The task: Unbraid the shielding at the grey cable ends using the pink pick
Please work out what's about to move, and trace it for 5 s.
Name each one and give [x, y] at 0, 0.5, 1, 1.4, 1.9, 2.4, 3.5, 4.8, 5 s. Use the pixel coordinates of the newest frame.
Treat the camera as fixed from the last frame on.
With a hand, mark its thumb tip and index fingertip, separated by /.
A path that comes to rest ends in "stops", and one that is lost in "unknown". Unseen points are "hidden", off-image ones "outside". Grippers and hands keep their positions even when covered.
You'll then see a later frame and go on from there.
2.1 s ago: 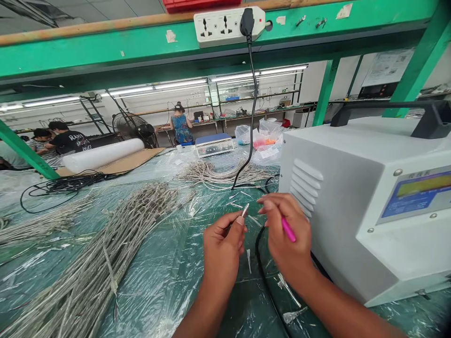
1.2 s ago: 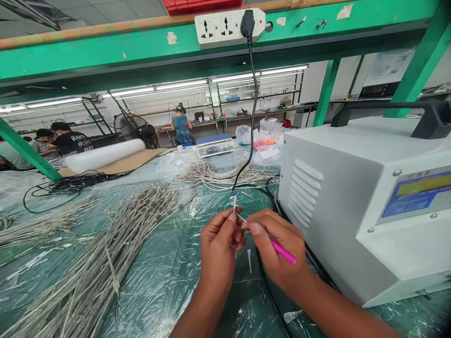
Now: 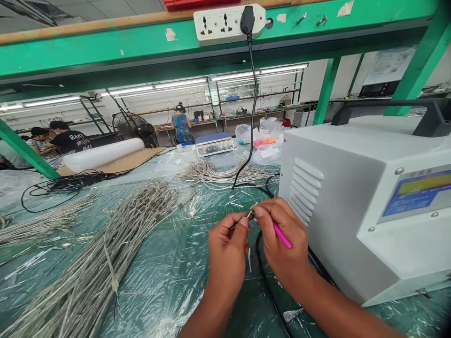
pink pick: [276, 229] [270, 247] [264, 246] [264, 246] [265, 245] [267, 242] [271, 249] [277, 236] [292, 227]
grey braided cable: [249, 217] [223, 212] [228, 211] [229, 211] [230, 211] [233, 211] [230, 212] [239, 215] [235, 214]
left hand: [247, 217]/[252, 222] [229, 215]/[233, 215] [233, 214]/[235, 214] [232, 215]/[236, 215] [234, 213]/[236, 213] [236, 215]/[240, 217] [234, 215]/[236, 216] [239, 217]/[241, 218] [236, 216]/[238, 219]
right hand: [263, 207]/[254, 213] [250, 229]/[241, 233] [245, 231]/[237, 234] [246, 231]/[237, 233] [247, 230]/[238, 235] [248, 227]/[239, 230] [251, 229]/[242, 241] [261, 216]/[251, 220] [270, 212]/[260, 211]

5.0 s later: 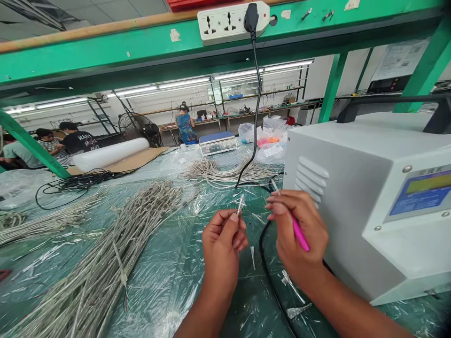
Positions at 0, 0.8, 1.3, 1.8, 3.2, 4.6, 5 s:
pink pick: [295, 225] [274, 248] [274, 241] [285, 224] [290, 246] [272, 247] [284, 220]
left hand: [239, 214]/[241, 218] [238, 213]/[237, 216] [239, 213]/[240, 219] [238, 215]/[240, 219] [239, 214]/[231, 219] [246, 216]/[243, 217] [240, 212]/[243, 222]
right hand: [272, 211]/[263, 209] [253, 227]/[247, 246] [255, 224]/[244, 233] [268, 204]/[258, 203] [269, 223]/[254, 234] [254, 227]/[247, 240] [268, 206]/[260, 208]

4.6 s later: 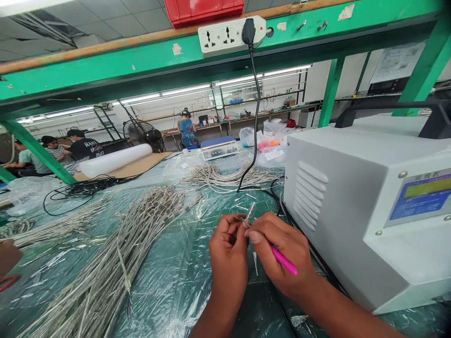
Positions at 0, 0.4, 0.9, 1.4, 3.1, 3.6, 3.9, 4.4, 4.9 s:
pink pick: [275, 253] [287, 225] [271, 234] [283, 223] hidden hidden hidden [284, 221] [278, 220]
left hand: [249, 221]/[246, 221] [242, 216]/[246, 227] [242, 218]/[246, 235] [246, 225]/[237, 221] unknown
right hand: [257, 232]/[250, 245] [270, 211]/[263, 212] [249, 220]/[251, 233] [261, 207]/[259, 220] unknown

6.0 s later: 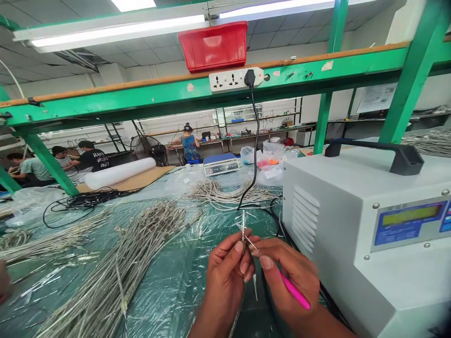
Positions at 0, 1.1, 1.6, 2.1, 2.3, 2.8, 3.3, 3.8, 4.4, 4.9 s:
pink pick: [284, 280] [285, 262] [282, 261] [280, 259] [278, 259] [276, 263] stops
grey braided cable: [243, 240] [247, 243] [210, 229] [236, 235] [239, 239] stops
left hand: [246, 244]/[249, 231] [247, 244]/[251, 237] [200, 230]/[201, 220] [226, 234]/[230, 228] [240, 237]/[242, 234] [244, 238]/[245, 233] stops
right hand: [265, 259]/[254, 261] [269, 243]/[258, 244] [225, 233]/[209, 247] unknown

